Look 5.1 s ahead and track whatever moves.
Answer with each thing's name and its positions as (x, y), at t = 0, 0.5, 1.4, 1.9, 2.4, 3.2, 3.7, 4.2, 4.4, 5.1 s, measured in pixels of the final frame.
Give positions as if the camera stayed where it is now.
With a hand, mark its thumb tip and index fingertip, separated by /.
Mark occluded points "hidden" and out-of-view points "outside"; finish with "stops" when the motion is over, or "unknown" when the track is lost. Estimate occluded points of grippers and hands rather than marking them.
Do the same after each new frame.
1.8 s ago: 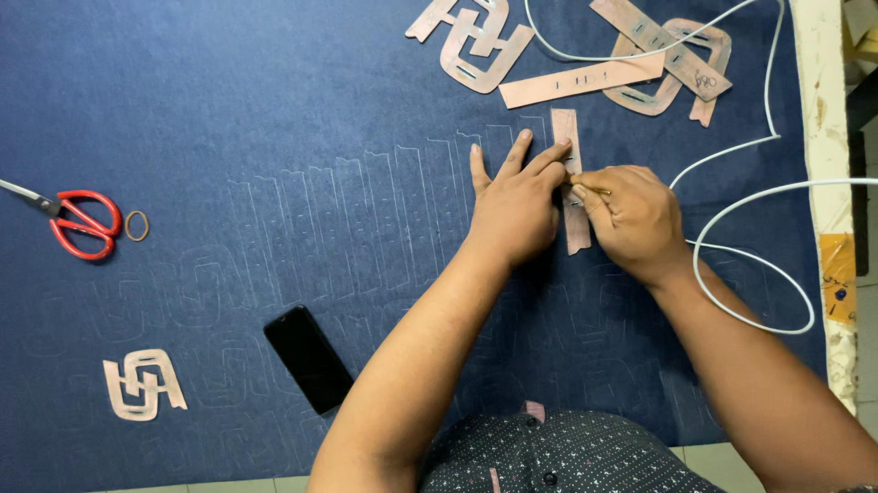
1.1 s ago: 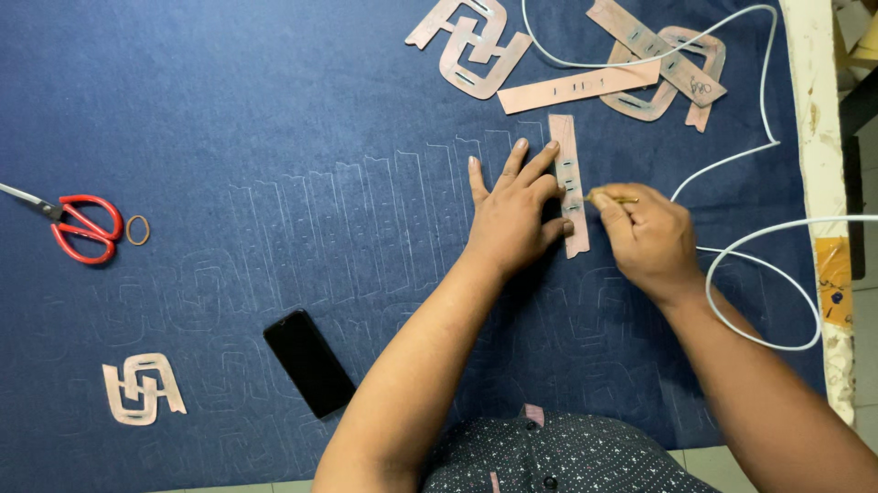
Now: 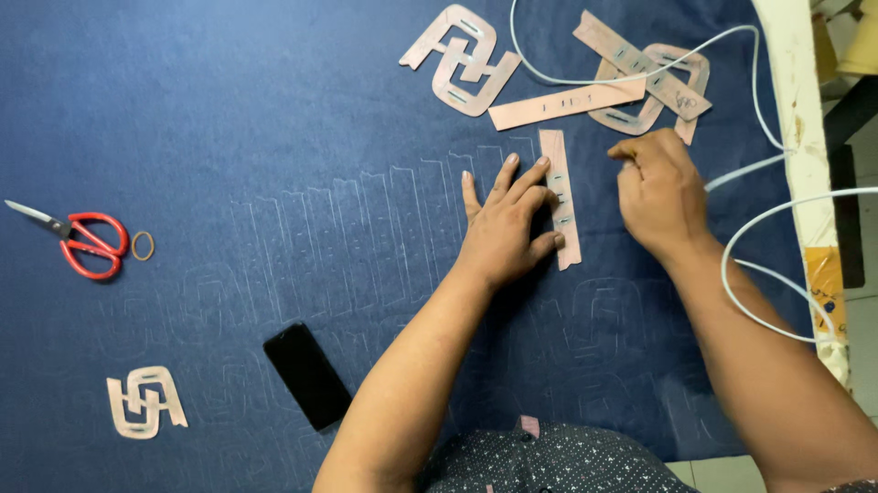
pink slotted strip template with notched end: (560, 199) (561, 199) (593, 193) (592, 192) (593, 191) (589, 177) (591, 179) (596, 190) stops
thin gold marking pen: (620, 155) (641, 74) (632, 242) (630, 244) (651, 194) (599, 107) (627, 178) (637, 265) (633, 276) (628, 219)
plain pink slotted strip template: (567, 103) (573, 63) stops
pink strip template with handwriting: (642, 66) (655, 13) (680, 30) stops
pink interlocking buckle-shaped template: (652, 92) (666, 23) (656, 40) stops
white cable: (787, 152) (782, 85) (811, 150) stops
left hand: (559, 244)/(552, 206) (563, 243)/(559, 186) (592, 237)/(588, 175) (594, 258)/(588, 178) (591, 248)/(595, 199) (610, 221)/(601, 207) (596, 228)/(598, 209) (587, 247)/(597, 198) (586, 245)/(597, 200) (577, 200)/(592, 203)
right hand: (622, 160)/(617, 151) (618, 100)/(638, 51) (609, 261)/(611, 214) (611, 262)/(610, 214) (638, 213)/(629, 191) (586, 109)/(588, 108) (620, 177)/(622, 175) (627, 267)/(629, 260) (619, 276)/(619, 268) (613, 219)/(614, 211)

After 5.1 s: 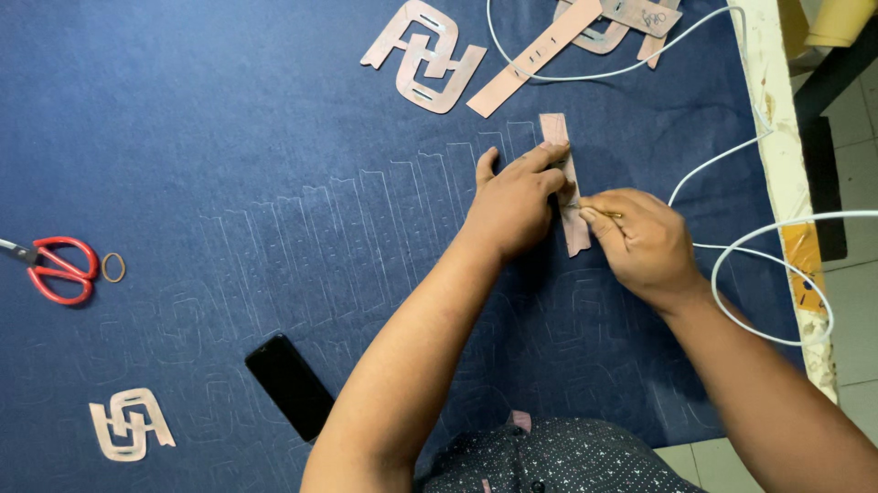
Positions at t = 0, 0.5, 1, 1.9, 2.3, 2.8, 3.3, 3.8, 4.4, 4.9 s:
pink slotted strip template with notched end: (567, 183) (565, 183) (566, 183) (565, 184) (565, 184) (598, 182) stops
thin gold marking pen: (599, 211) (599, 250) (600, 217) (595, 163) (627, 197) hidden hidden hidden (608, 168) (602, 96)
left hand: (550, 194)/(565, 196) (556, 195)/(568, 192) (564, 221)/(550, 193) (564, 221)/(550, 194) (565, 223)/(559, 168) (598, 222)/(591, 157) (597, 244)/(590, 162) (599, 243)/(595, 167) (597, 239)/(600, 188) (600, 239)/(601, 188)
right hand: (585, 211)/(586, 203) (589, 248)/(590, 243) (593, 209)/(593, 206) (591, 159)/(589, 156) (629, 195)/(614, 186) (616, 253)/(621, 216) (612, 251)/(618, 218) (616, 248)/(617, 216) (602, 165)/(602, 162) (590, 95)/(595, 96)

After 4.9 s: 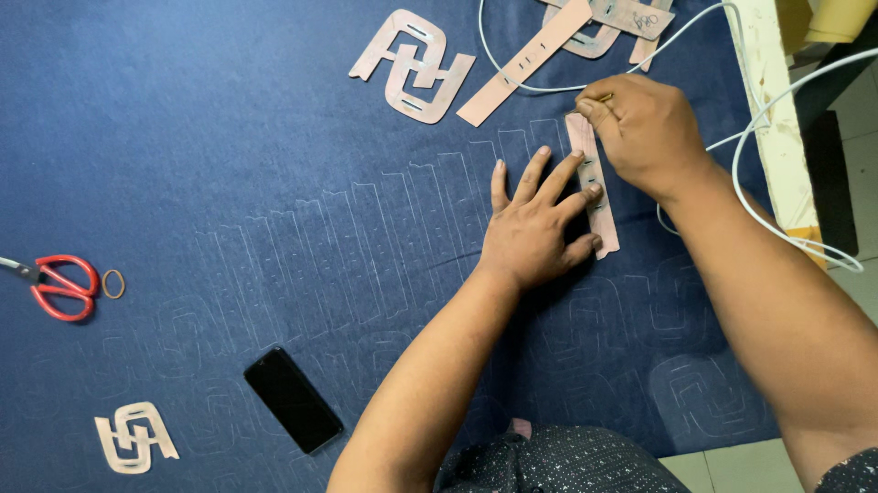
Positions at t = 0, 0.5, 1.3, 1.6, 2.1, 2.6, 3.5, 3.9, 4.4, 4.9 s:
thin gold marking pen: (594, 103) (619, 130) (633, 271) (631, 249) (618, 206) (640, 215) (633, 188) (624, 188) (625, 168) hidden
white cable: (766, 123) (766, 123) (766, 123) (766, 123) (766, 123) (766, 123) (766, 123) (766, 123) (766, 123) (857, 126)
left hand: (597, 247)/(596, 195) (595, 249)/(596, 195) (591, 243)/(593, 195) (572, 234)/(594, 189) (598, 246)/(579, 157) (601, 249)/(581, 156) (598, 247)/(582, 186) (598, 247)/(580, 193) (597, 248)/(582, 191) (593, 224)/(578, 165)
right hand: (582, 102)/(587, 102) (608, 134)/(611, 127) (625, 272)/(623, 263) (618, 244)/(619, 239) (607, 201)/(604, 190) (637, 213)/(635, 206) (635, 184)/(630, 178) (625, 188)/(621, 184) (623, 167)/(617, 163) (768, 208)/(764, 190)

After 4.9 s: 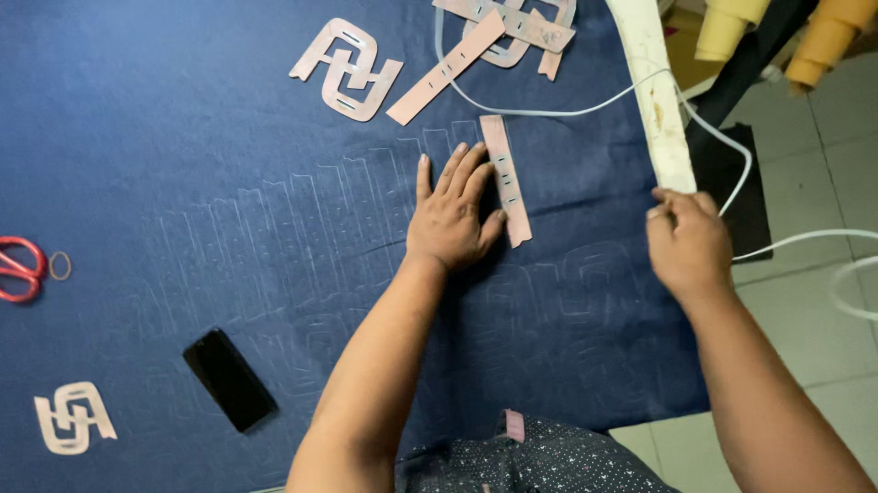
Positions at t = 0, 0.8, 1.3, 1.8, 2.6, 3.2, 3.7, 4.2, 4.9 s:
pink slotted strip template with notched end: (506, 181) (572, 139) (539, 194) (535, 169) (536, 168) (536, 168) (535, 169) (534, 169) (533, 160)
thin gold marking pen: hidden hidden hidden hidden (582, 207) (583, 208) (581, 209) (563, 191) (538, 164)
white cable: (713, 130) (663, 51) stops
left hand: (505, 214)/(491, 161) (482, 192)/(484, 153) (493, 191)/(490, 155) (533, 208)/(526, 156) (536, 217)/(529, 159) (535, 212)/(531, 156) (546, 235)/(530, 163) (547, 232)/(531, 162) (557, 213)/(532, 181)
right hand: (655, 203)/(655, 188) (576, 180)/(590, 130) (580, 189)/(561, 170) (555, 220)/(551, 178) (557, 220)/(551, 174) (558, 222)/(552, 176) (557, 223)/(550, 177) (561, 221)/(554, 181) (531, 173)/(532, 170)

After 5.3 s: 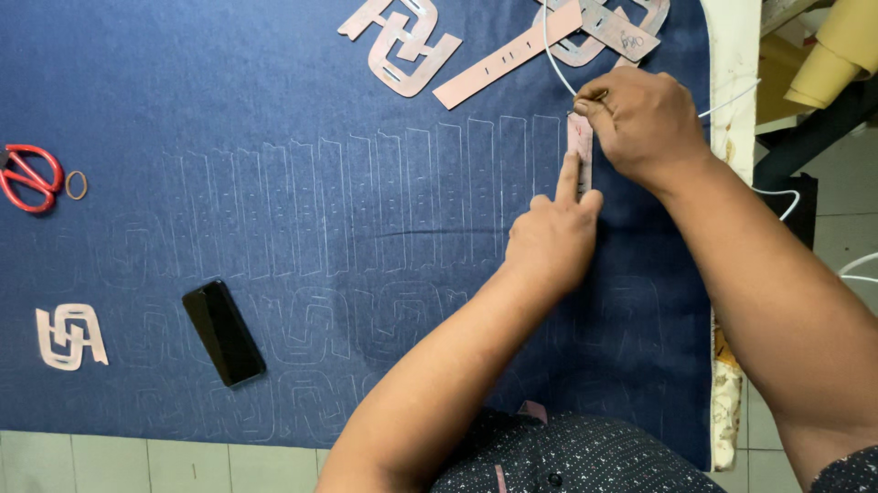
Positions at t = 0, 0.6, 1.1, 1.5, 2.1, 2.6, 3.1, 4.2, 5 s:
pink slotted strip template with notched end: (582, 175) (581, 182) (580, 184) (580, 183) (582, 186) (581, 187) (580, 185) (622, 186) (614, 187)
thin gold marking pen: (593, 100) (602, 101) (605, 102) (615, 104) (622, 255) (611, 273) (632, 201) hidden (638, 235)
left hand: (582, 225)/(585, 209) (571, 227)/(581, 203) (559, 238)/(585, 185) (555, 231)/(584, 183) (560, 228)/(579, 177) (569, 226)/(584, 184) (575, 210)/(580, 183) (599, 214)/(608, 161) (600, 239)/(602, 181)
right hand: (580, 102)/(585, 107) (591, 100)/(594, 104) (597, 99)/(600, 101) (604, 102)/(608, 105) (611, 256)/(613, 249) (595, 274)/(599, 264) (616, 191)/(614, 187) (618, 254)/(631, 205) (620, 259)/(626, 209)

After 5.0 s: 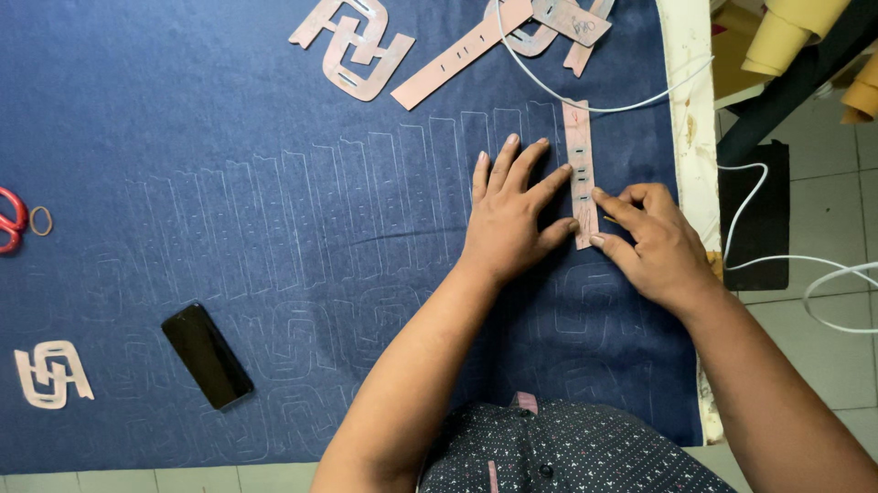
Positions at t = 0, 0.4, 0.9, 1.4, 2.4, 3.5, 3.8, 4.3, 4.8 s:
thin gold marking pen: (610, 219) (611, 220) (609, 219) (610, 221) (586, 172) (615, 126) (621, 251) (608, 258) (603, 181)
left hand: (572, 226)/(568, 169) (547, 203)/(567, 168) (572, 236)/(572, 170) (573, 235)/(575, 177) (590, 230)/(576, 188) (571, 214)/(582, 186) (572, 202)/(578, 167) (569, 192)/(577, 164) (568, 184)/(579, 159)
right hand: (595, 244)/(597, 195) (597, 246)/(597, 196) (598, 246)/(596, 194) (596, 248)/(596, 195) (578, 172)/(579, 169) (602, 129)/(607, 128) (616, 255)/(615, 244) (595, 263)/(596, 253) (594, 179)/(594, 172)

